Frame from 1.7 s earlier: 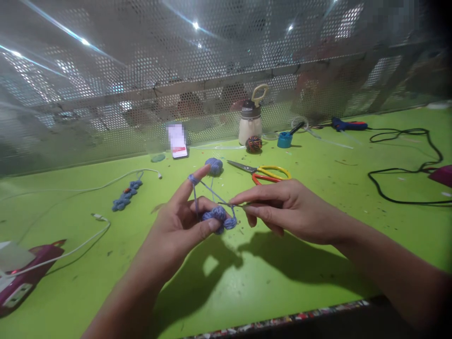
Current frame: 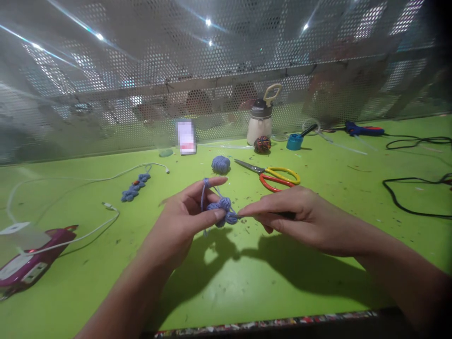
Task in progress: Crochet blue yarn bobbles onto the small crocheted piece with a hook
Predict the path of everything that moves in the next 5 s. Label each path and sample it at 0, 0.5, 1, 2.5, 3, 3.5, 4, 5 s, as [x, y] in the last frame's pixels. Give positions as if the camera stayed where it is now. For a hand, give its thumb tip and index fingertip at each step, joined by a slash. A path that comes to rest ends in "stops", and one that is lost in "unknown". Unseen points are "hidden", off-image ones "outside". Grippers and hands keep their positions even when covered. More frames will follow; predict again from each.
small blue crocheted piece: [224, 211] [224, 214] [226, 217] [229, 215] [237, 216] [240, 220] [240, 220] [243, 224]
green-handled crochet hook: [253, 216] [252, 220] [253, 213] [250, 206] [253, 205] [255, 206] [255, 207] [255, 214]
left hand: [229, 211]/[226, 181] [232, 210]/[229, 186] [236, 220]/[231, 184] [240, 225]/[235, 180] [239, 217]/[235, 184] [237, 221]/[237, 190] [240, 218]/[238, 188] [239, 226]/[247, 206]
right hand: [263, 218]/[237, 217] [262, 222]/[236, 222] [261, 217]/[234, 214] [250, 214]/[234, 207] [245, 214]/[250, 218] [247, 216]/[254, 221] [246, 218]/[251, 220] [247, 238]/[247, 234]

